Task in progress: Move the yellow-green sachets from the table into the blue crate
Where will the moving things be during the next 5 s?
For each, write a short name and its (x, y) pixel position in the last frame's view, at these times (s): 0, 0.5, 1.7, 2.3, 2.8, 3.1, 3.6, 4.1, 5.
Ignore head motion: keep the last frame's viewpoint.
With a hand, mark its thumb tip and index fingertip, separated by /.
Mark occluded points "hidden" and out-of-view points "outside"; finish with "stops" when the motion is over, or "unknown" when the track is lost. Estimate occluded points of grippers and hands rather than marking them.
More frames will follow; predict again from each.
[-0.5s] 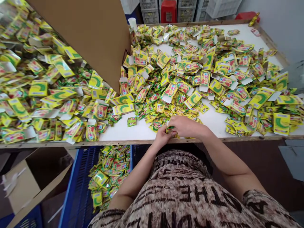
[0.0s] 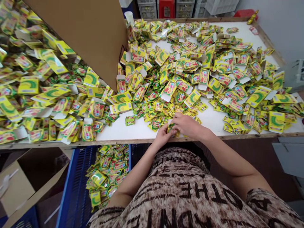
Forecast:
small yellow-green carton: (172, 129) (175, 129) (172, 129) (163, 131) hidden hidden hidden hidden hidden
small yellow-green carton: (192, 98) (192, 98) (192, 98) (192, 98) (192, 98) (192, 98) (192, 98) (199, 100) (163, 120)
green sachet: hidden hidden hidden hidden (206, 109) (224, 121) (218, 121) (212, 122) (179, 121)
left hand: (177, 131)/(176, 126) (171, 127)/(175, 126) (171, 127)/(172, 124) (162, 130)/(159, 123) unknown
right hand: (175, 125)/(173, 127) (178, 127)/(177, 124) (172, 125)/(173, 125) (199, 109)/(194, 107) (202, 110)/(204, 110) (221, 118)/(222, 114) (215, 120)/(218, 121) (209, 123)/(216, 123) (177, 122)/(177, 119)

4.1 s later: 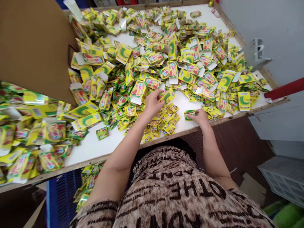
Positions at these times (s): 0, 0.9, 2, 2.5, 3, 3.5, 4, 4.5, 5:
small yellow-green carton: (167, 97) (133, 129) (140, 133) (140, 135) (137, 137) (138, 138) (142, 137) (94, 184) hidden
green sachet: (190, 115) (154, 123) hidden hidden hidden hidden hidden hidden hidden
green sachet: hidden hidden hidden hidden hidden hidden hidden (172, 99) (156, 108)
left hand: (162, 102)/(164, 93) (140, 124)/(131, 116) (147, 135)/(147, 131) (136, 132)/(143, 130) (137, 131)/(138, 127) (142, 136)/(140, 132) (146, 135)/(148, 128) (101, 179)/(101, 170) (63, 177)/(64, 176)
right hand: (187, 116)/(194, 114) (151, 125)/(151, 122) (143, 136)/(144, 134) (147, 128)/(147, 126) (139, 131)/(139, 129) (143, 133)/(139, 133) (157, 104)/(159, 99) (171, 99)/(173, 99) (162, 109)/(155, 111)

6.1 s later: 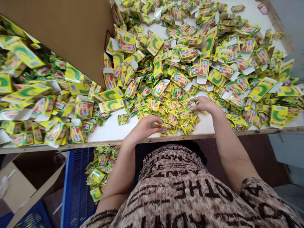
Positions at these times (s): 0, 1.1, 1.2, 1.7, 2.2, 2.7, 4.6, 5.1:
small yellow-green carton: (156, 125) (164, 122) (164, 124) (157, 129) (156, 128) (156, 130) (119, 171) hidden
green sachet: (191, 104) (174, 114) (174, 117) (161, 121) hidden hidden hidden hidden
green sachet: hidden hidden hidden hidden hidden hidden (185, 98) (200, 108)
left hand: (160, 128)/(161, 124) (169, 123)/(165, 116) (166, 124)/(163, 119) (161, 128)/(158, 126) (160, 130)/(159, 125) (153, 127)/(153, 121) (122, 167)/(121, 164) unknown
right hand: (189, 111)/(189, 102) (172, 116)/(173, 115) (171, 118)/(172, 119) (161, 119)/(159, 121) (157, 129)/(155, 129) (156, 126)/(154, 124) (183, 99)/(188, 97) (200, 112)/(203, 105)

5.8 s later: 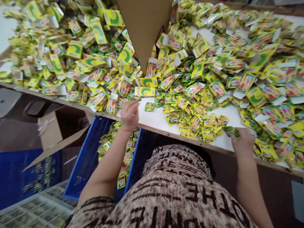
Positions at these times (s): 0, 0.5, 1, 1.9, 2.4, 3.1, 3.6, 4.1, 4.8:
small yellow-green carton: (195, 89) (198, 91) (195, 119) (188, 125) (187, 128) (185, 128) (151, 136) hidden hidden
green sachet: (231, 131) (234, 136) (206, 114) hidden hidden hidden hidden hidden hidden
small yellow-green carton: (169, 81) (169, 81) (169, 81) (169, 81) (169, 81) (169, 81) (169, 81) (169, 81) (164, 93)
green sachet: hidden hidden hidden hidden hidden hidden hidden (191, 103) (181, 106)
left hand: (137, 109)/(138, 105) (196, 101)/(193, 88) (195, 124)/(194, 113) (188, 128)/(187, 123) (182, 124)/(184, 120) (181, 129)/(184, 124) (150, 131)/(150, 127) (141, 98)/(138, 98) (166, 100)/(162, 88)
right hand: (230, 130)/(230, 129) (231, 135)/(236, 135) (205, 116)/(208, 120) (195, 122)/(193, 120) (188, 123)/(185, 122) (187, 129)/(183, 126) (188, 96)/(196, 98) (187, 105)/(191, 101) (177, 109)/(183, 105)

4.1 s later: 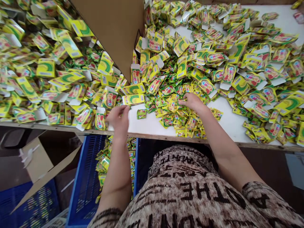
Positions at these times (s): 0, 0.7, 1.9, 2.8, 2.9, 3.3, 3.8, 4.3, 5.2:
small yellow-green carton: (155, 85) (152, 97) (179, 126) (179, 129) (180, 129) (167, 137) hidden hidden hidden
green sachet: (182, 101) (172, 106) hidden hidden hidden hidden hidden hidden hidden
small yellow-green carton: (133, 99) (133, 99) (133, 99) (133, 99) (133, 99) (133, 99) (133, 99) (133, 96) (167, 113)
yellow-green sachet: hidden hidden hidden hidden hidden hidden (177, 98) (178, 105) (177, 108)
left hand: (129, 106)/(127, 108) (157, 104)/(150, 92) (175, 123)/(178, 120) (181, 128)/(180, 124) (181, 128)/(180, 125) (167, 131)/(169, 126) (110, 172)/(109, 173) (131, 100)/(134, 94) (173, 116)/(169, 107)
right hand: (179, 104)/(182, 99) (170, 110)/(174, 106) (184, 120)/(182, 118) (183, 124)/(180, 123) (183, 127)/(179, 125) (182, 110)/(177, 103) (177, 98)/(177, 98) (175, 108)/(177, 101) (181, 110)/(175, 106)

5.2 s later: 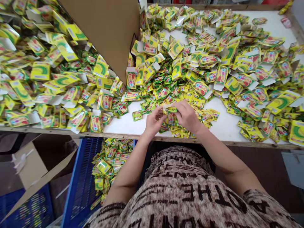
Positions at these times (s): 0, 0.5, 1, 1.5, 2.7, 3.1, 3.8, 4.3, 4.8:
small yellow-green carton: (162, 113) (170, 118) (171, 128) (171, 128) (170, 132) (171, 132) hidden hidden hidden
yellow-green sachet: hidden hidden hidden hidden hidden hidden (173, 102) (150, 114) (149, 114)
left hand: (168, 117)/(165, 107) (177, 120)/(175, 119) (175, 128)/(176, 124) (170, 126)/(175, 125) (173, 131)/(174, 127) (175, 133)/(177, 130) (100, 159)/(101, 161) (143, 117)/(143, 118) (142, 114)/(139, 115)
right hand: (176, 110)/(170, 106) (179, 114)/(174, 114) (177, 124)/(175, 125) (177, 125)/(174, 123) (176, 129)/(174, 128) (177, 131)/(175, 133) (171, 106)/(171, 100) (150, 119)/(147, 111) (145, 114)/(151, 112)

